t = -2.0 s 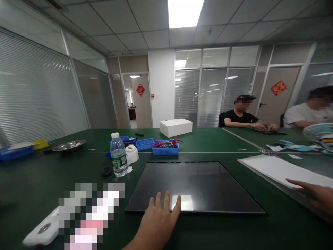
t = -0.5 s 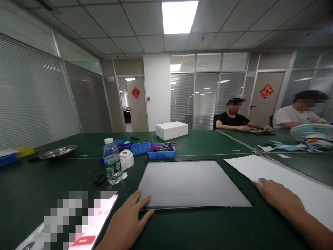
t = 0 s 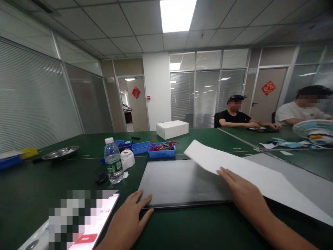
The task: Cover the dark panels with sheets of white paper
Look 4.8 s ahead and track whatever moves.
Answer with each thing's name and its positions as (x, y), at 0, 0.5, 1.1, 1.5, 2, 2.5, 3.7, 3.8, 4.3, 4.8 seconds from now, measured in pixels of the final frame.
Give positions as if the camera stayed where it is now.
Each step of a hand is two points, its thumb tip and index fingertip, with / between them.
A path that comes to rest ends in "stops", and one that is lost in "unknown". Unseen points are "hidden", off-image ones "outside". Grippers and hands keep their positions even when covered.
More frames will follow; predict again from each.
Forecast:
white paper sheet: (250, 174) (202, 181) (189, 179) stops
translucent film sheet: (297, 177) (297, 177) (297, 177) (297, 177) (297, 177) (297, 177) (309, 185) (307, 186) (229, 190) (206, 182)
left hand: (151, 209)/(150, 195) (151, 210)/(150, 190) (149, 210)/(148, 201) (149, 210)/(147, 199) (148, 208)/(141, 193) (148, 208)/(142, 198) stops
right hand: (232, 184)/(220, 173) (203, 208)/(193, 197) (231, 184)/(231, 177) (228, 185)/(226, 177) (227, 188)/(222, 178) (250, 179)/(253, 170) (259, 178)/(259, 181) (254, 175)/(253, 175) (202, 211)/(193, 205) (228, 183)/(232, 184)

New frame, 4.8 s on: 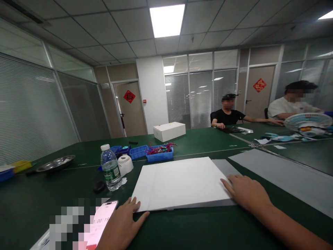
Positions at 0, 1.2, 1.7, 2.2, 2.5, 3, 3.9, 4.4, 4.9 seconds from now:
translucent film sheet: (200, 182) (180, 182) (182, 181) (182, 180) (183, 180) (183, 180) hidden hidden hidden
translucent film sheet: (286, 175) (286, 175) (286, 175) (286, 175) (286, 175) (275, 178) (192, 182) (183, 181) (184, 180)
left hand: (147, 212)/(140, 204) (143, 210)/(141, 199) (145, 210)/(142, 200) (145, 210)/(143, 199) (145, 211)/(144, 202) (145, 211)/(144, 202) (147, 211)/(142, 195) (146, 208)/(136, 194) (144, 208)/(138, 195)
right hand: (223, 181)/(228, 181) (218, 186)/(215, 179) (222, 183)/(220, 176) (229, 175)/(228, 170) (254, 174)/(261, 171) (245, 173)/(241, 165) (228, 175)/(234, 176) (224, 180)/(224, 174) unknown

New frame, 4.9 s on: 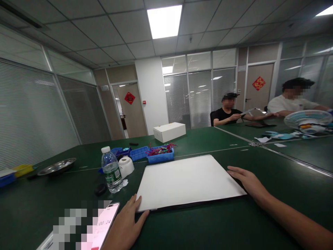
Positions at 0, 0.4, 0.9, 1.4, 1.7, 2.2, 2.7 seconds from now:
dark glossy panel: hidden (186, 191) (184, 190) (190, 190) (190, 187) (190, 190) (193, 193)
white paper sheet: (185, 181) (183, 178) (182, 178) (187, 178) (187, 175) (188, 177) (191, 177)
translucent film sheet: (185, 181) (183, 178) (183, 178) (188, 178) (188, 175) (188, 177) (191, 177)
left hand: (146, 210)/(139, 196) (142, 214)/(140, 196) (140, 216)/(140, 196) (146, 218)/(146, 198) (146, 216)/(146, 198) (141, 212)/(143, 194) (140, 207)/(147, 194)

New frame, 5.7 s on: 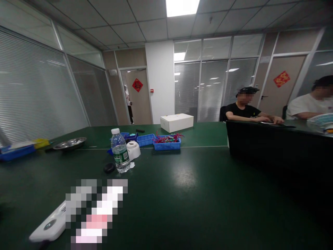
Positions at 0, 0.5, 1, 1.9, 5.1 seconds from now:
dark glossy panel: hidden hidden (210, 187) (199, 182) (199, 182)
translucent film sheet: hidden (261, 173) (261, 173) (292, 183) (198, 179)

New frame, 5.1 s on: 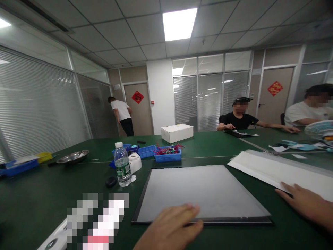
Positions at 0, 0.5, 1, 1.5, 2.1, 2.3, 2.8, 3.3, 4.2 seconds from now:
translucent film sheet: (289, 171) (291, 173) (268, 171) (223, 187) (212, 190) (202, 190) (198, 193) (201, 193) (196, 191)
left hand: (181, 249)/(188, 222) (164, 217)/(165, 206) (159, 212)/(159, 199) (151, 200)/(148, 193) (159, 211)/(158, 195) (157, 211)/(156, 194) (157, 210)/(156, 194) (162, 210)/(158, 197) (162, 216)/(157, 196)

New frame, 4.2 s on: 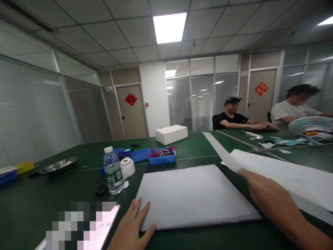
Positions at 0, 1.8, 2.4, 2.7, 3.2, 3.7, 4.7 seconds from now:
white paper sheet: (284, 175) hidden (204, 191) (202, 190) (192, 193) (188, 195) (190, 187)
translucent film sheet: (263, 177) (147, 187) (147, 187) (147, 187) hidden hidden hidden
left hand: (153, 224)/(148, 203) (146, 221)/(145, 204) (144, 216)/(142, 200) (141, 211)/(142, 199) (145, 216)/(139, 198) (145, 216)/(143, 201) (148, 228)/(145, 200)

